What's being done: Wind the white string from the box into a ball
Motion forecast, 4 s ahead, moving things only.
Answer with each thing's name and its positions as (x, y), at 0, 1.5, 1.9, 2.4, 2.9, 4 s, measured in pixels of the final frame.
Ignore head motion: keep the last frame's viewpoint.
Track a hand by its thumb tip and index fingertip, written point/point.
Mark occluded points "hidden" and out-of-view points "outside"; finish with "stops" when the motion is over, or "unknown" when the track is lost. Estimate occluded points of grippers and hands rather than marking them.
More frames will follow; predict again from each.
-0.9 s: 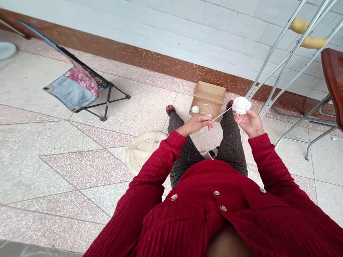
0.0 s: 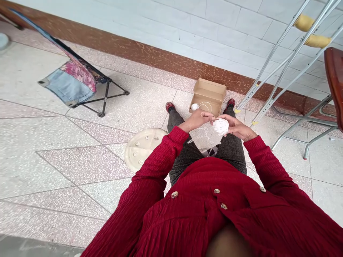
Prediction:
large white string ball: (221, 126) (248, 108) (245, 111) (263, 107) (274, 102) (282, 103)
loose white string: (208, 124) (211, 115) (201, 109) (191, 109) (193, 93) (218, 107)
left hand: (216, 120)/(212, 125) (212, 114)/(213, 119) (196, 106)/(196, 108) (173, 103)/(173, 105) (161, 82)/(162, 90) (204, 109)/(204, 113)
right hand: (226, 132)/(217, 119) (250, 113)/(245, 105) (247, 114)/(244, 110) (265, 108)/(263, 106) (275, 105)/(275, 99) (286, 108)/(278, 90)

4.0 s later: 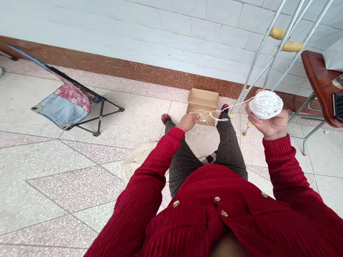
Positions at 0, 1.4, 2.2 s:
large white string ball: (266, 104) (257, 123) (255, 135)
loose white string: (210, 114) (196, 99) (195, 102)
left hand: (198, 117)/(199, 121) (181, 94)/(183, 100) (184, 96)/(186, 101)
right hand: (270, 109)/(261, 93) (257, 128)/(246, 111) (259, 139)/(243, 125)

